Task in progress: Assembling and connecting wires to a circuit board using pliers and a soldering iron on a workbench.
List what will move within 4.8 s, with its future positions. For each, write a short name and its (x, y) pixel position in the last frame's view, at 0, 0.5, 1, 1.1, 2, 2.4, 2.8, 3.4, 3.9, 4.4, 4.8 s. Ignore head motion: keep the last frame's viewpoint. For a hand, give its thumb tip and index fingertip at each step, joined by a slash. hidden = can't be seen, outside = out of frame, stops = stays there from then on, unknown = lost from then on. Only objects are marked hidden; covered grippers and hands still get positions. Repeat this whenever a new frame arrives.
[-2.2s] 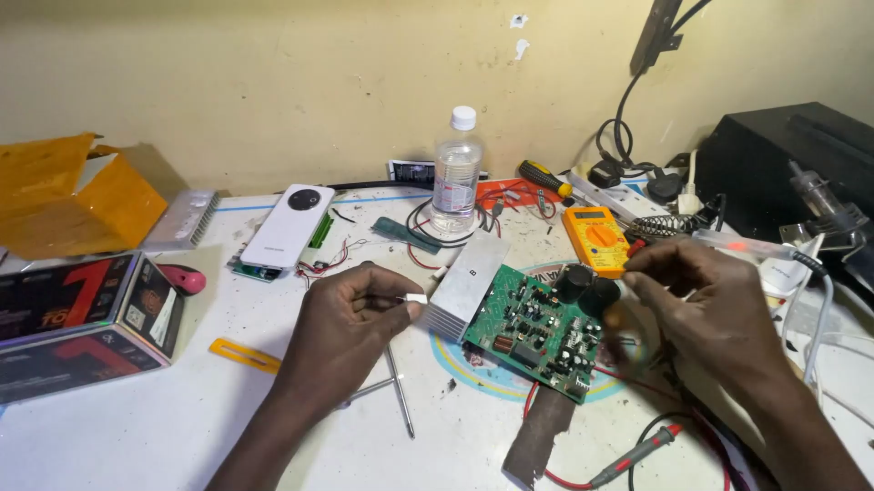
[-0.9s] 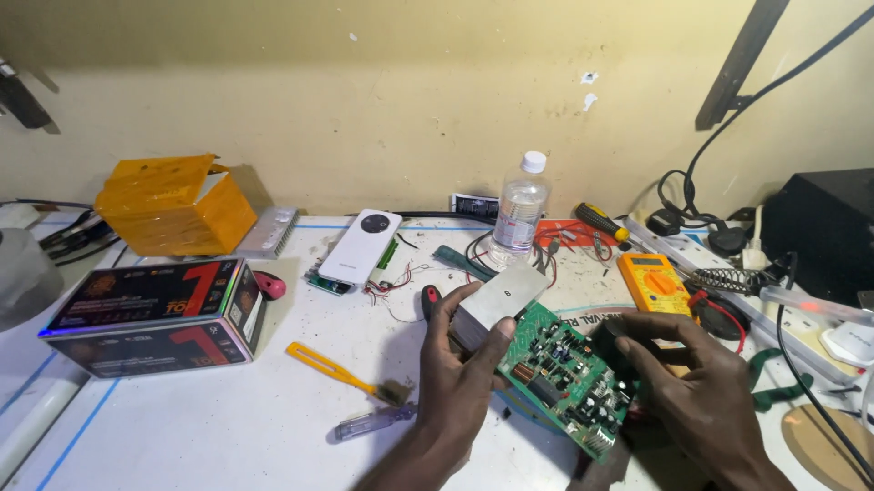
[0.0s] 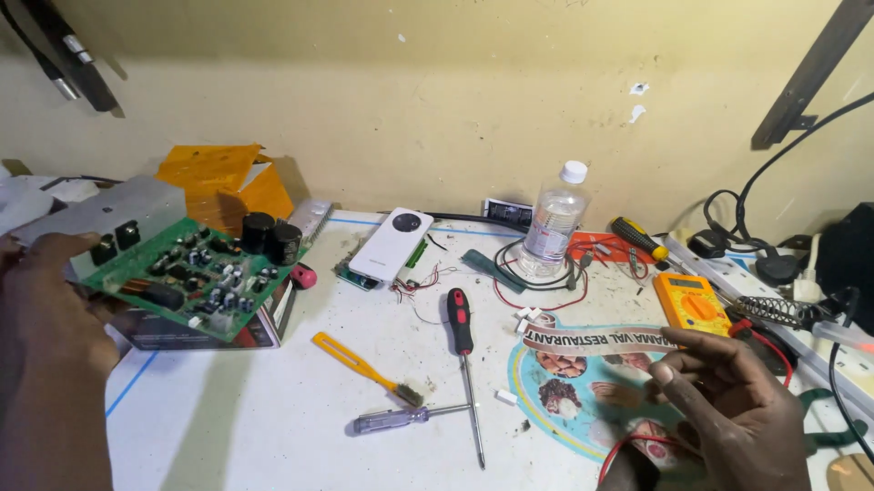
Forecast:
green circuit board with heatsink: (171, 270) (189, 274) (221, 279) stops
green-handled pliers: (817, 430) (804, 435) (794, 439) (786, 437) (796, 473) outside (799, 366) (642, 349) (636, 355) (635, 361) (629, 357)
small white connector: (523, 326) (523, 326) (523, 326) (523, 326) (527, 327) (559, 339) (565, 344) (568, 338) (565, 335) (565, 338) (554, 334)
left hand: (103, 238)/(59, 241) (122, 237)/(127, 231) unknown
right hand: (659, 370)/(669, 336) (706, 346)/(709, 338) outside/(801, 431) (865, 473)/(799, 434) outside outside (745, 365)/(722, 359) (648, 375)/(661, 367) (635, 374)/(652, 373) (635, 382)/(662, 382) (625, 381)/(641, 384)

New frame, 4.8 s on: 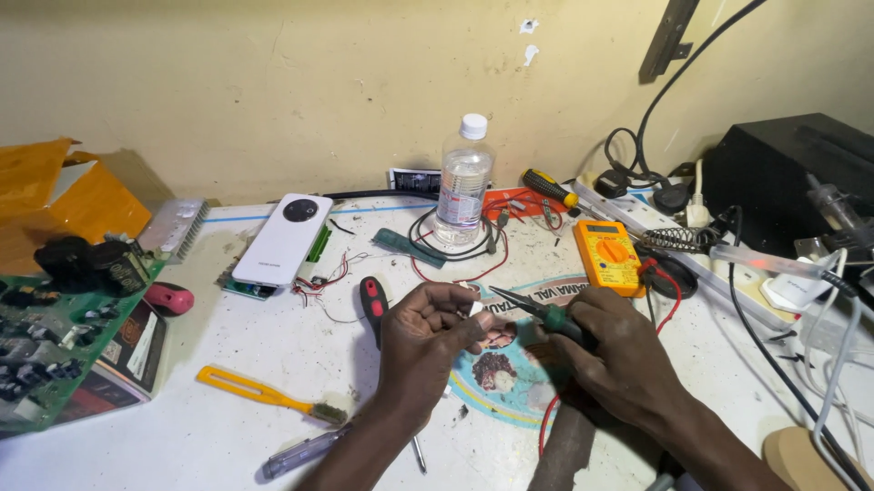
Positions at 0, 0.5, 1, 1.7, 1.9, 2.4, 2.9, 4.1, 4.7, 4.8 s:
green-handled pliers: (553, 316) (543, 333) stops
soldering iron with clear handle: (751, 259) (766, 265) (800, 262) (631, 332) (630, 330) (642, 309) (632, 335) (624, 334) (694, 292) (750, 267)
left hand: (491, 318)/(476, 300) (484, 309)/(475, 280) (489, 314)/(486, 292) (489, 311)/(486, 296) (488, 309)/(486, 297) (489, 313)/(485, 300) (491, 319)/(481, 299) (484, 307)/(488, 298) (475, 306)/(490, 283) (474, 304)/(490, 286)
right hand: (553, 341)/(569, 339) (721, 249)/(709, 267) (829, 255)/(817, 248) (604, 334)/(615, 315) (603, 338)/(614, 318) (611, 311)/(619, 299) (603, 340)/(611, 318) (594, 343)/(604, 318) (661, 288)/(685, 276) (710, 262)/(739, 247)

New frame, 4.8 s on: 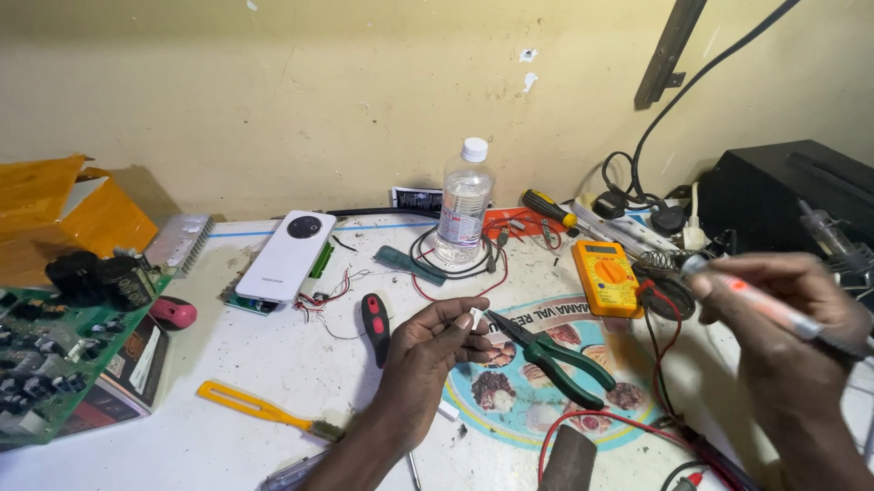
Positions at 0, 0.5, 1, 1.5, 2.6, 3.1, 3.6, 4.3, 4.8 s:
green-handled pliers: (537, 348) (537, 348) (537, 348) (545, 350) (558, 338) (559, 347) (558, 350) (554, 347) (553, 344)
soldering iron with clear handle: (735, 286) outside (762, 283) (751, 284) (751, 284) (751, 284) (751, 284) (751, 284) (770, 278)
small white connector: hidden hidden hidden hidden hidden hidden (464, 307) (469, 312) (496, 319)
left hand: (470, 318)/(486, 301) (468, 323)/(476, 300) (479, 328)/(478, 297) (490, 336)/(484, 311) (489, 331)/(485, 312) (492, 336)/(488, 317) (490, 340)/(484, 326) (476, 315)/(467, 310) (508, 326)/(505, 308)
right hand: (698, 281)/(725, 267) outside (724, 266)/(741, 328) (544, 366)/(558, 352) (567, 362)/(572, 354) (568, 371)/(584, 369) (569, 373)/(573, 368) (553, 372)/(583, 364) (747, 273)/(761, 292)

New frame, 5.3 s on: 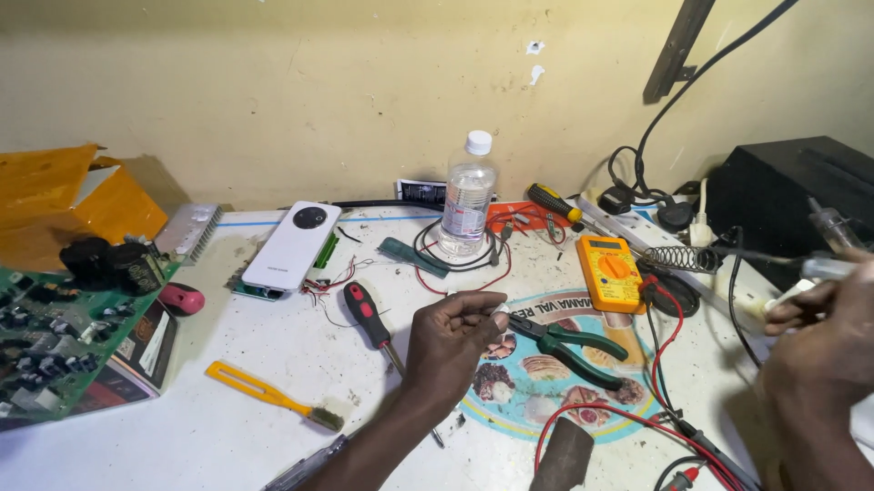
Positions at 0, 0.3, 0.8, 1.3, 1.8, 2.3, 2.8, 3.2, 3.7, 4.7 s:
soldering iron with clear handle: (844, 271) (780, 306) (633, 344) (627, 332) (613, 346) (619, 335) (625, 323) (623, 325) (645, 323) (638, 337)
small white connector: (501, 310) (502, 309) (494, 301) (519, 317) (543, 345) (549, 348) (557, 343) (558, 351) (540, 330) (547, 333)
left hand: (507, 321)/(505, 297) (506, 316)/(506, 298) (495, 307)/(496, 294) (525, 327)/(521, 309) (547, 349)/(550, 333) (552, 352)/(559, 336) (557, 352)/(561, 340) (557, 357)/(555, 349) (540, 337)/(533, 301) (551, 341)/(551, 323)
right hand: (843, 296)/(809, 284) (759, 275)/(758, 289) (597, 348)/(612, 320) (582, 333)/(580, 300) (577, 355)/(570, 318) (566, 351)/(572, 308) (568, 349)/(577, 305) (568, 355)/(572, 308) (577, 347)/(595, 301) (574, 348)/(591, 314)

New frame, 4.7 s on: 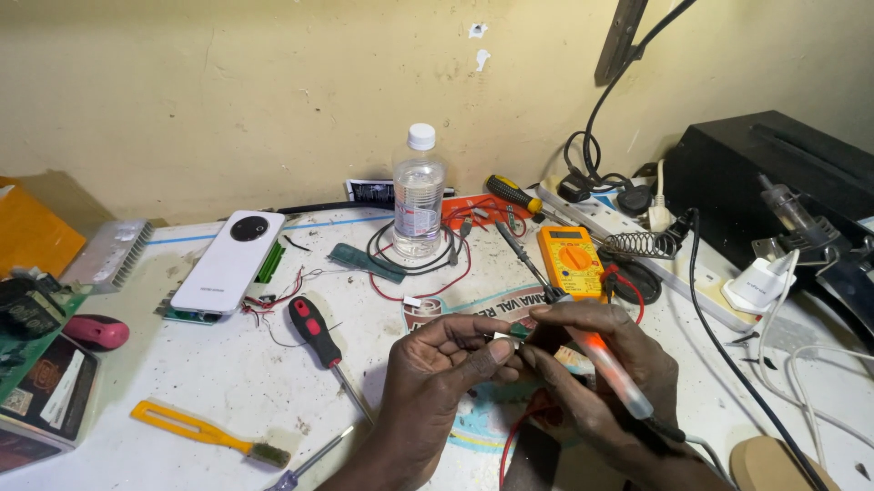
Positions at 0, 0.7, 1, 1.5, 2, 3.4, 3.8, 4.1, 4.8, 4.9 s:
green-handled pliers: (516, 331) (516, 331) (516, 331) (516, 331) (516, 331) (532, 325) stops
soldering iron with clear handle: (593, 341) outside (768, 259) (747, 258) (720, 267) stops
small white connector: (504, 338) (477, 319) (467, 314) (454, 303) (453, 311) (435, 299) (445, 304) stops
left hand: (508, 348)/(508, 326) (478, 324)/(486, 308) (471, 323)/(479, 299) (450, 307)/(460, 289) (458, 317)/(458, 298) (442, 311)/(439, 282) (452, 318)/(450, 286) stops
right hand: (532, 352)/(547, 315) (835, 244)/(814, 252) (735, 237)/(727, 243) (719, 242)/(721, 247) (587, 314)/(600, 329) (545, 352)/(551, 346) (547, 352)/(539, 329) (552, 351)/(546, 331) (549, 349)/(550, 332) (551, 355)/(558, 337)

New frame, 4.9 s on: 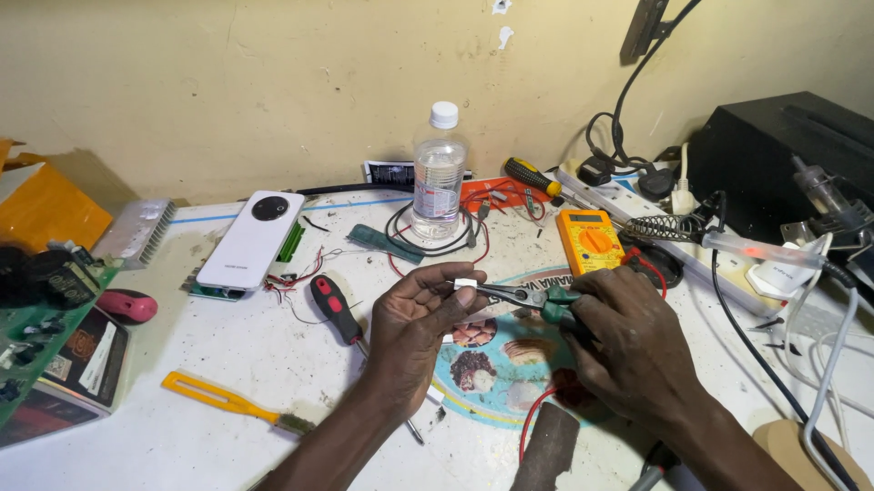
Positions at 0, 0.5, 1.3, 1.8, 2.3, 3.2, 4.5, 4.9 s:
green-handled pliers: (552, 303) (562, 305) (555, 302) (557, 304) (563, 308) (532, 325) stops
soldering iron with clear handle: (746, 248) (746, 248) (746, 248) (746, 248) (746, 248) (746, 248) (724, 466) (773, 474)
small white connector: (464, 284) (468, 284) (471, 285) (476, 291) (481, 289) (477, 301) (482, 314) (482, 314)
left hand: (473, 298)/(470, 268) (474, 297)/(472, 267) (475, 298)/(470, 272) (485, 306)/(476, 280) (489, 304)/(483, 278) (481, 305)/(479, 277) (529, 488)/(553, 398) (530, 482)/(550, 368)
right hand: (569, 336)/(575, 318) (578, 331)/(579, 315) (568, 326)/(565, 316) (560, 326)/(568, 325) (561, 330)/(562, 312) (675, 249)/(673, 282) (685, 467)/(687, 453) (710, 477)/(716, 465)

